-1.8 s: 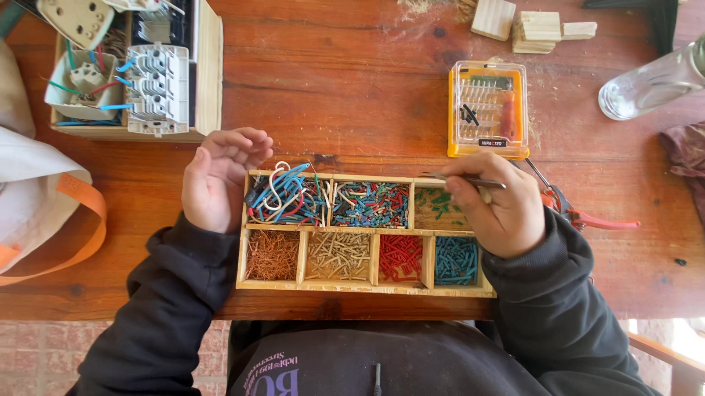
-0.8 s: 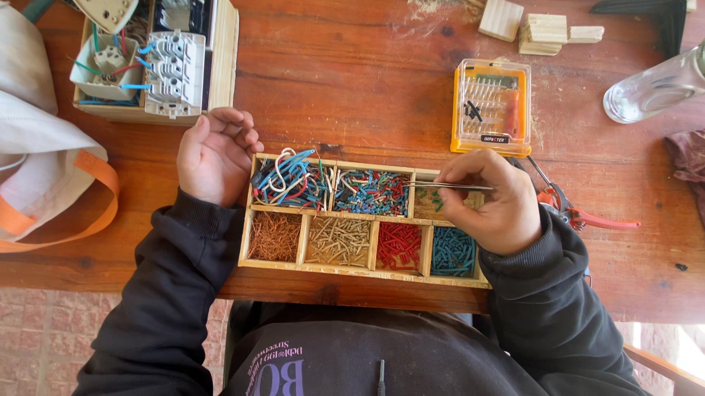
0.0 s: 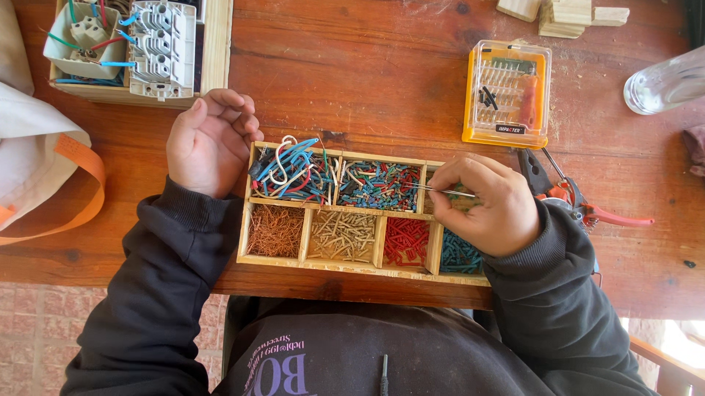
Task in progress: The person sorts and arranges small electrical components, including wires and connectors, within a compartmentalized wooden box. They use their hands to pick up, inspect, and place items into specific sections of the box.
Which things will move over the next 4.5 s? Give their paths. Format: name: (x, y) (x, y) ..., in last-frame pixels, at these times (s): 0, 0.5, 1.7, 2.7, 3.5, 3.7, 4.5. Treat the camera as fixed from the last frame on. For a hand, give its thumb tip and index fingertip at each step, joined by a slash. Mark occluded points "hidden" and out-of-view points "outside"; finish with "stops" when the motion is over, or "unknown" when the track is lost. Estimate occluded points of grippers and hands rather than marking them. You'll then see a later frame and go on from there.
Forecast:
metal tweezers: (443, 190) (439, 190) (485, 194) (437, 176) (467, 171) (451, 169) (440, 176)
right hand: (431, 191)/(435, 191) (437, 191)/(440, 192) (460, 200)/(462, 198) (447, 175)/(445, 175) (469, 173)/(462, 167) (453, 172)/(451, 162) (439, 177)/(436, 172)

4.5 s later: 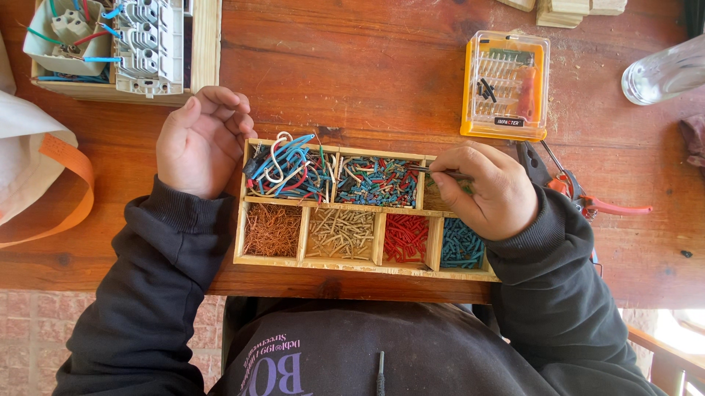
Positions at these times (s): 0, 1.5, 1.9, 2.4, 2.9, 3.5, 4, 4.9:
metal tweezers: (438, 172) (344, 186) (336, 177) hidden hidden hidden hidden hidden
left hand: (191, 100)/(230, 101) (289, 232)/(292, 231) (252, 226)/(248, 237) (249, 222)/(249, 230) (235, 223)/(237, 234) (252, 222)/(250, 234) (242, 222)/(247, 239) (218, 215)/(225, 227)
right hand: (438, 173)/(435, 168) (342, 174)/(345, 178) (334, 153)/(330, 167) (264, 232)/(260, 223) (269, 229)/(261, 230) (274, 225)/(276, 219) (272, 226)/(274, 222) (274, 235)/(272, 234)

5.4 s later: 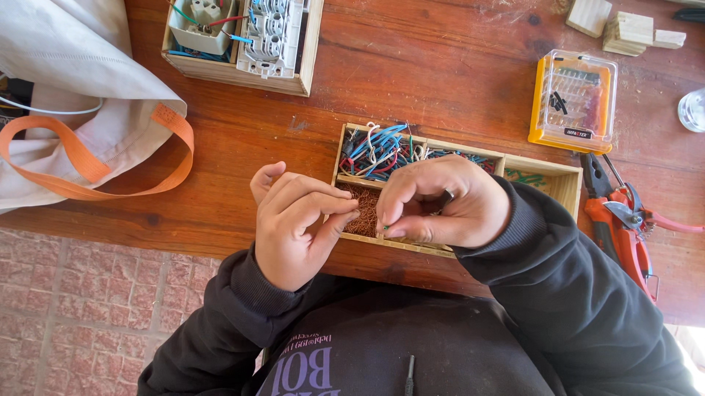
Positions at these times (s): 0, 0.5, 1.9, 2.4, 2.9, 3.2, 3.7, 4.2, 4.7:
metal tweezers: (441, 198) (444, 190) (411, 191) (412, 202) (422, 208) (445, 236) (542, 221) (622, 208) (540, 182)
tiny green wire snippet: (381, 230) (383, 215) (363, 211) (360, 214) (370, 211) hidden hidden hidden hidden
left hand: (356, 203)/(353, 208) (361, 201)/(359, 204) (361, 208)/(355, 215) (358, 213)/(351, 216) (356, 205)/(350, 211) (363, 213)/(346, 220) (339, 192)/(352, 197) (326, 189)/(337, 196) (322, 178)/(331, 189)
right hand: (382, 227)/(380, 222) (383, 218)/(383, 212) (369, 213)/(366, 207) (366, 213)/(365, 209) (374, 209)/(373, 207) (399, 222)/(394, 223) (551, 182)/(546, 190) (596, 181)/(576, 150) (523, 184)/(520, 174)

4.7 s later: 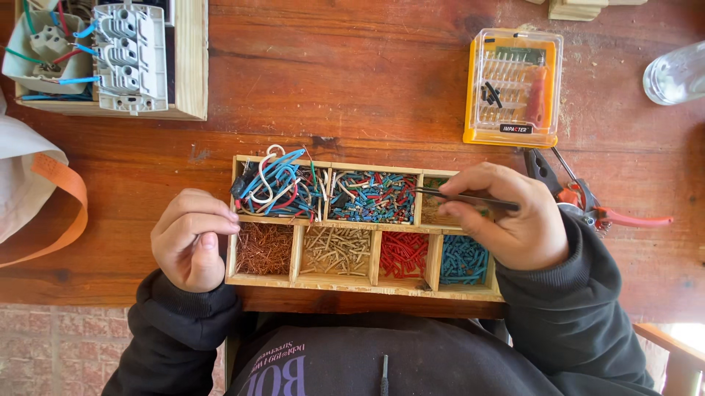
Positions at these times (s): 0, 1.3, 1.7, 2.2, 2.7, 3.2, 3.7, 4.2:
metal tweezers: (465, 198) (495, 203) (525, 236) (521, 257) (460, 197) (433, 184) (432, 192) hidden
short blue insulation piece: hidden (436, 211) (474, 255) hidden hidden hidden hidden hidden
right hand: (446, 201)/(443, 190) (486, 205)/(498, 203) (540, 233)/(545, 225) (512, 267)/(508, 262) (442, 202)/(445, 192) (449, 186)/(437, 184) (448, 192)/(437, 197) (434, 193)/(420, 195)

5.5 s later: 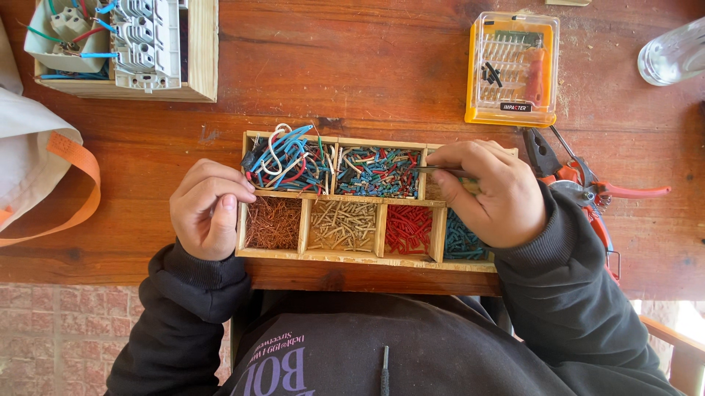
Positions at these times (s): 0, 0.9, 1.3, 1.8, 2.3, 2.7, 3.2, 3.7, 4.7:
metal tweezers: (443, 169) (492, 146) (477, 182) (474, 184) (452, 158) (468, 151) (458, 213) (488, 217) (442, 192)
long red insulation piece: hidden (467, 161) (445, 205) hidden hidden hidden hidden hidden hidden
short red insulation piece: hidden hidden hidden hidden hidden (416, 167) (419, 224) hidden hidden
right hand: (437, 174)/(433, 162) (516, 140)/(522, 129) (505, 159)/(503, 154) (455, 197)/(457, 163) (454, 153)/(438, 154) (469, 140)/(451, 138) (514, 194)/(482, 194) (504, 212)/(481, 222) (430, 191)/(419, 189)

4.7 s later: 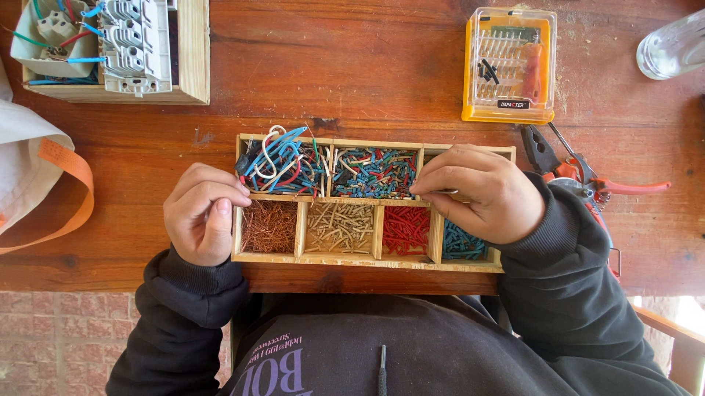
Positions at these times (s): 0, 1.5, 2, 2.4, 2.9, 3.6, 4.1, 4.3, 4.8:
metal tweezers: (438, 192) (427, 174) (444, 170) (486, 215) (463, 168) (422, 175) (491, 167) (504, 177) (513, 154)
short green insulation piece: hidden hidden hidden hidden hidden hidden (462, 200) (480, 213) (452, 169)
right hand: (427, 193)/(415, 190) (420, 175)/(412, 168) (434, 174)/(433, 172) (516, 198)/(511, 191) (448, 182)/(448, 175) (418, 177)/(411, 172) (498, 158)/(493, 152) (515, 169)/(513, 164) (495, 165)/(495, 158)

